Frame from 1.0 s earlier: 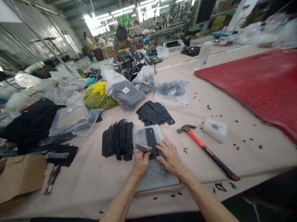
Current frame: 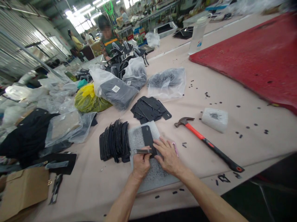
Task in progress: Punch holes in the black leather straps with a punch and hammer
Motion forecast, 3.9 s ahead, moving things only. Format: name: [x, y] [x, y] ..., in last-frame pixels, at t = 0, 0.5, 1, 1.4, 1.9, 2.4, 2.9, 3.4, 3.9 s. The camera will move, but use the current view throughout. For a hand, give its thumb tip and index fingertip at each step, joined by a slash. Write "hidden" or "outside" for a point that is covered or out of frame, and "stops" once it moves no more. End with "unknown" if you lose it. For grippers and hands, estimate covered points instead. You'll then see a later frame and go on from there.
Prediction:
claw hammer with red and black handle: [207, 142] [207, 142] [199, 156] [188, 156] [194, 154] [199, 144] [206, 148] stops
metal hole punch: [142, 152] [148, 149] [151, 149] [151, 147] [152, 148] [151, 150] [145, 148] [136, 146] [127, 147]
left hand: [148, 153]/[151, 149] [149, 153]/[152, 148] [149, 154]/[152, 154] [149, 154]/[152, 154] [150, 154]/[152, 153] [149, 154]/[151, 153] [148, 153]/[151, 148] [140, 148]/[143, 146] [134, 148]/[137, 147]
right hand: [159, 156]/[153, 145] [178, 146]/[177, 137] [187, 146]/[189, 149] [182, 166]/[192, 170] [182, 166]/[194, 173] [193, 145]/[201, 154] [155, 156]/[151, 153] [155, 156]/[151, 154] [147, 155]/[149, 147]

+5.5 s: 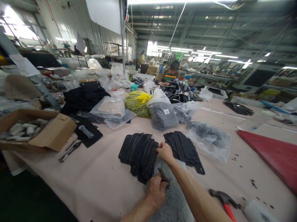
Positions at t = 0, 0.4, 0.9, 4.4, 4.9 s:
metal hole punch: [164, 176] [163, 175] [161, 171] hidden hidden
black leather strap: [154, 157] [181, 159] [185, 221] hidden hidden
left hand: [164, 184]/[168, 182] [165, 182]/[168, 181] [168, 179]/[169, 178] unknown
right hand: [159, 149]/[159, 148] [195, 162]/[199, 157] outside unknown

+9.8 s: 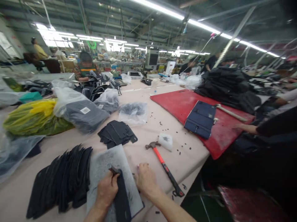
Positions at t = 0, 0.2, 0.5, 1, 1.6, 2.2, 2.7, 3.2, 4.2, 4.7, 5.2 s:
metal hole punch: [114, 170] [114, 169] [115, 170] [107, 167] [103, 172] [102, 180] [102, 182] [104, 180] [108, 180] [116, 177] [118, 176]
black leather strap: [122, 197] [122, 197] [122, 197] [122, 198] [122, 196] [119, 182] [117, 174] [114, 169] [114, 168] [115, 167] [112, 168]
pink thread snips: [138, 170] [138, 165] [153, 134] [157, 136] stops
left hand: [117, 174]/[118, 172] [116, 174]/[118, 169] [116, 174]/[119, 169] [112, 171]/[115, 170] [109, 176]/[113, 173] [110, 183]/[114, 179] [111, 184]/[115, 181] [112, 181]/[116, 176] [113, 181]/[117, 176] [115, 181]/[119, 175] [115, 182]/[118, 182]
right hand: [139, 175]/[140, 170] [140, 165]/[141, 165] [152, 135]/[154, 134] [122, 216]/[118, 187] outside/[119, 197] [117, 173]/[112, 165] [124, 193]/[120, 177] [120, 186]/[119, 172] [124, 184]/[119, 172] [123, 185]/[119, 173] [158, 164]/[160, 161]

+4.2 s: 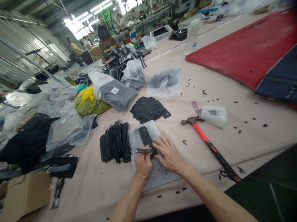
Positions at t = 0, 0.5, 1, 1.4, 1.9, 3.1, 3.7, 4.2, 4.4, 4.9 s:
claw hammer with red and black handle: [208, 144] [208, 144] [207, 144] [197, 143] [207, 142] [208, 151] stops
metal hole punch: [143, 150] [150, 149] [152, 148] [152, 148] [151, 147] [147, 148] [134, 148] [136, 147] [141, 145] [150, 154]
black leather strap: [148, 141] [148, 141] [145, 141] [145, 141] [145, 141] [147, 142] [147, 142] [148, 143] [150, 148] [153, 152]
left hand: [148, 152]/[151, 148] [150, 152]/[153, 148] [150, 153]/[152, 153] [150, 153]/[152, 154] [149, 153]/[151, 154] [149, 152]/[151, 148] [138, 150]/[141, 147] [139, 151]/[142, 148] [141, 151]/[143, 150] [143, 153]/[148, 150]
right hand: [158, 156]/[152, 145] [158, 157]/[152, 146] [198, 141]/[201, 139] [188, 139]/[190, 143] [180, 156]/[186, 161] [159, 157]/[154, 150] [151, 158]/[149, 151] [152, 157]/[151, 158] [155, 159]/[157, 162] [161, 163]/[158, 160]

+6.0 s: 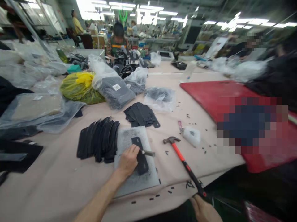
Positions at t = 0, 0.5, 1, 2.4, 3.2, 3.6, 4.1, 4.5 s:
metal hole punch: [147, 153] hidden hidden [124, 161] [134, 156] [127, 159] [123, 160] [121, 160]
black leather strap: hidden hidden hidden hidden hidden hidden [98, 134] [105, 132]
stack of black leather straps: [98, 140] [98, 140] [98, 140] [98, 140] [100, 145] [95, 146] stops

